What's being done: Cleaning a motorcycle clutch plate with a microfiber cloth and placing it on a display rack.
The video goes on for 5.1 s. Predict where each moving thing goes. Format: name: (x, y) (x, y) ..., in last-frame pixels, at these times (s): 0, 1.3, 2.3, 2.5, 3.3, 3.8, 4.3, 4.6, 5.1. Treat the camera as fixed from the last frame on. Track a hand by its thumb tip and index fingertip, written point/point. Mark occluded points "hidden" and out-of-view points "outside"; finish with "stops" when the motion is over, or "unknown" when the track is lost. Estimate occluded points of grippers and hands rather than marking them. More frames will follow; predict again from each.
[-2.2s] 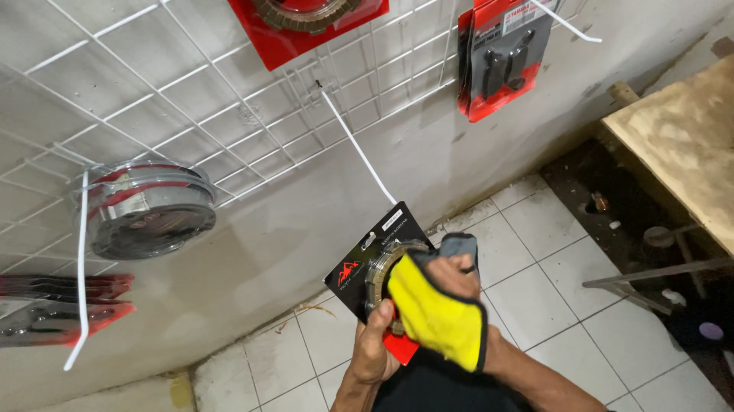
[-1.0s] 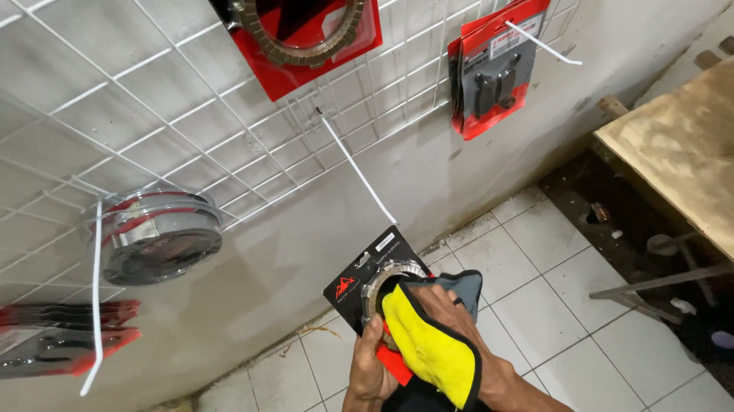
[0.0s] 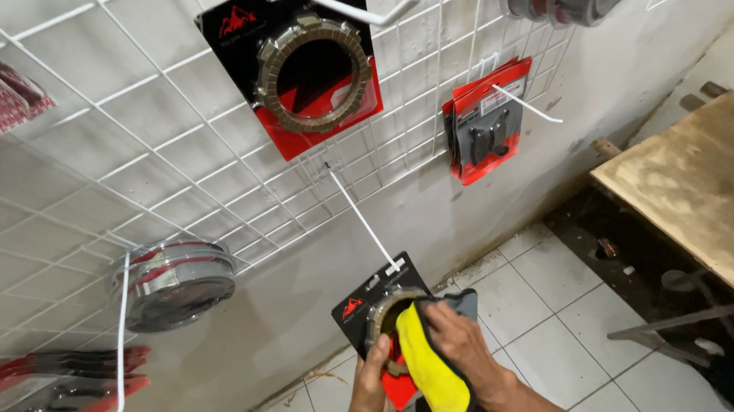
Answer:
yellow and gray microfiber cloth: (436, 355) (447, 381) (436, 376) (448, 356) (425, 378) (434, 376) (434, 372) (434, 374) (428, 378)
left hand: (386, 344)/(393, 315) (392, 341)/(410, 321) (391, 346)/(402, 321) (395, 349)/(402, 313) (391, 349)/(397, 318) (388, 350)/(404, 328) (384, 353)/(395, 321) (381, 352)/(392, 321) (391, 356)/(403, 328)
right hand: (413, 335)/(409, 323) (424, 367)/(420, 325) (398, 393)/(414, 319) (414, 372)/(417, 328) (412, 360)/(409, 346) (398, 379)/(394, 348) (408, 346)/(408, 333) (414, 359)/(409, 351) (407, 369)/(393, 352)

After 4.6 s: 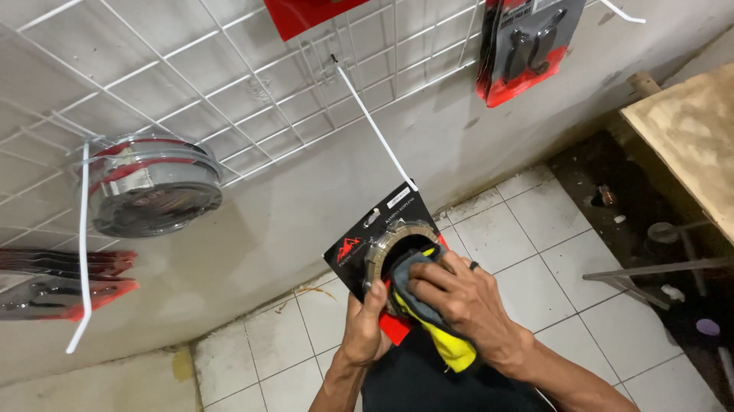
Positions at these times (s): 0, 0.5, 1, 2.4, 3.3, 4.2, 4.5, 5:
clutch plate in black and red package: (395, 261) (402, 263) (404, 258) (383, 265) (373, 254) (399, 262) (406, 269) (397, 268)
yellow and gray microfiber cloth: (434, 309) (427, 313) (435, 334) (529, 316) (526, 302) (448, 273) (442, 284) (488, 327)
left hand: (380, 285)/(394, 254) (390, 289)/(405, 262) (381, 281)/(397, 261) (329, 266)/(393, 246) (357, 274)/(381, 250) (388, 289)/(403, 270) (404, 301)/(413, 274) (383, 293)/(401, 259)
right hand: (414, 294)/(410, 286) (406, 302)/(394, 286) (408, 330)/(401, 301) (409, 311)/(395, 305) (420, 304)/(415, 294) (425, 292)/(423, 282) (427, 284)/(423, 266) (435, 310)/(419, 298)

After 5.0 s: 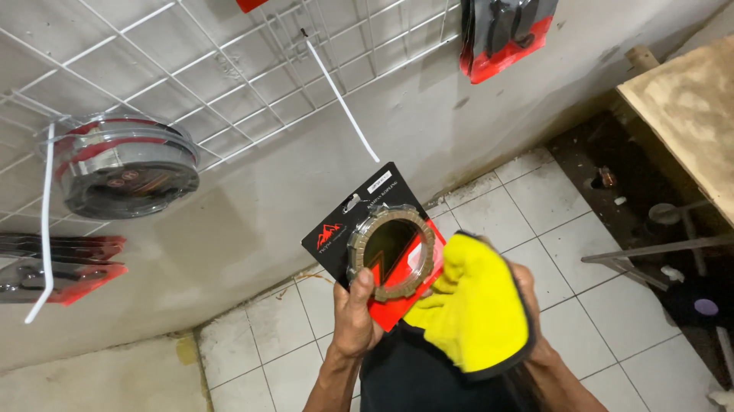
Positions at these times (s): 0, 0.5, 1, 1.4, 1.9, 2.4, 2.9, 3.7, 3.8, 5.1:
clutch plate in black and red package: (384, 248) (393, 265) (395, 277) (396, 271) (395, 271) (383, 270) (380, 282) (384, 273) (383, 274) (388, 289)
yellow and gray microfiber cloth: (476, 306) (434, 266) (424, 276) (424, 270) (431, 269) (429, 273) (423, 278) (412, 279) (410, 278) (429, 283)
left hand: (369, 274)/(388, 240) (401, 302)/(408, 272) (401, 305)/(412, 298) (401, 303)/(409, 290) (396, 304)/(404, 304) (395, 306)/(398, 276) (387, 312)/(384, 275) (400, 308)/(404, 300) (399, 310)/(403, 302) (439, 375)/(416, 297)
right hand: (422, 290)/(407, 278) (399, 289)/(418, 238) (404, 262)/(407, 255) (415, 253)/(415, 239) (413, 256)/(423, 256) (412, 258)/(417, 248) (409, 256)/(421, 260) (394, 279)/(399, 278) (391, 286)/(395, 279) (404, 288)/(402, 251)

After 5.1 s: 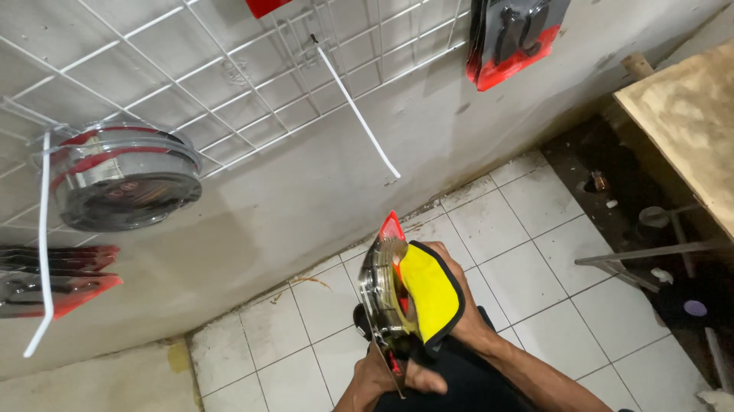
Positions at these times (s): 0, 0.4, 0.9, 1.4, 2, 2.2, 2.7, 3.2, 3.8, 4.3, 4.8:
clutch plate in black and red package: (388, 298) (383, 275) (392, 279) (384, 278) (369, 280) (389, 298) (397, 310) (399, 329) (414, 332) (394, 319) (413, 330)
yellow and gray microfiber cloth: (430, 292) (424, 278) (425, 274) (456, 260) (447, 252) (445, 248) (449, 281) (506, 264) (433, 297) (457, 297) (472, 266)
left hand: (438, 384)/(415, 305) (398, 315)/(385, 273) (392, 316)/(389, 295) (382, 311)/(379, 296) (359, 318)/(350, 280) (374, 331)/(373, 297) (377, 338)/(386, 302) (373, 351)/(383, 324) (388, 349)/(391, 336) (370, 340)/(376, 315) (385, 347)/(400, 326)
right hand: (405, 297)/(403, 260) (408, 268)/(413, 242) (411, 257)/(405, 236) (433, 251)/(433, 245) (417, 264)/(414, 251) (420, 253)/(418, 245) (428, 274)/(419, 262) (494, 258)/(484, 249) (414, 288)/(418, 290) (440, 288)/(432, 276) (457, 264)/(447, 252)

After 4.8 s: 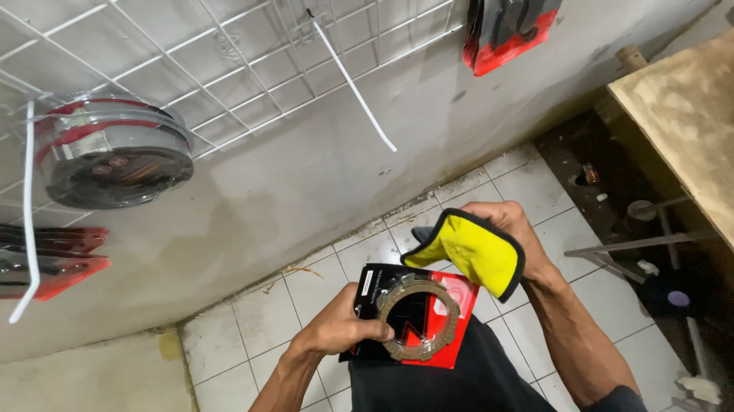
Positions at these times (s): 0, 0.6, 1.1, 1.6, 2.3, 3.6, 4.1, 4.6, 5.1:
clutch plate in black and red package: (413, 316) (401, 315) (403, 319) (413, 320) (413, 264) (401, 305) (401, 309) (403, 308) (407, 314)
yellow and gray microfiber cloth: (473, 251) (464, 290) (464, 292) (460, 285) (480, 260) (457, 281) (457, 286) (442, 268) (443, 277)
left hand: (385, 334)/(399, 313) (373, 334)/(384, 312) (378, 340)/(388, 318) (385, 337)/(395, 319) (388, 295)/(391, 259) (394, 302)/(397, 299) (396, 305)/(401, 303) (396, 302)/(398, 300) (404, 305)/(406, 305)
right hand: (457, 249)/(447, 238) (446, 293)/(434, 274) (450, 301)/(436, 277) (443, 295)/(425, 284) (459, 264)/(459, 264) (431, 273)/(429, 274) (431, 275)/(429, 276) (421, 266)/(417, 264) (422, 274)/(422, 267)

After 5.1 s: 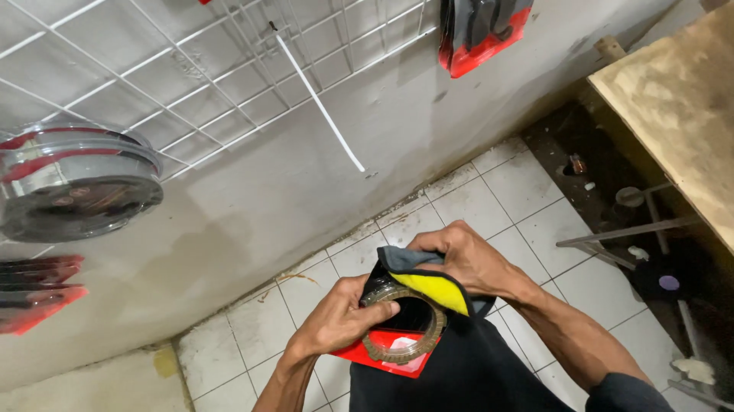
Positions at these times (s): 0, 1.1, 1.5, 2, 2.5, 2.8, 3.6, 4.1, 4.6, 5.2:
clutch plate in black and red package: (397, 320) (400, 318) (396, 315) (389, 311) (384, 292) (384, 293) (389, 293) (387, 297) (392, 265) (395, 276)
yellow and gray microfiber cloth: (431, 283) (431, 286) (436, 286) (461, 293) (447, 286) (447, 286) (433, 276) (448, 255) (439, 254) (408, 255)
left hand: (393, 311)/(396, 311) (393, 312)/(392, 314) (391, 311)/(392, 311) (380, 305)/(381, 305) (366, 287)/(373, 277) (366, 287)/(370, 281) (374, 289)/(380, 284) (371, 293)/(377, 286) (385, 294)/(383, 273) (395, 301)/(393, 275)
right hand: (410, 280)/(410, 273) (416, 273)/(412, 269) (423, 269)/(417, 270) (440, 276)/(436, 277) (439, 268)/(437, 277) (435, 266)/(434, 278) (423, 256)/(424, 260) (448, 236)/(440, 237) (430, 248)/(424, 212) (424, 264)/(419, 237)

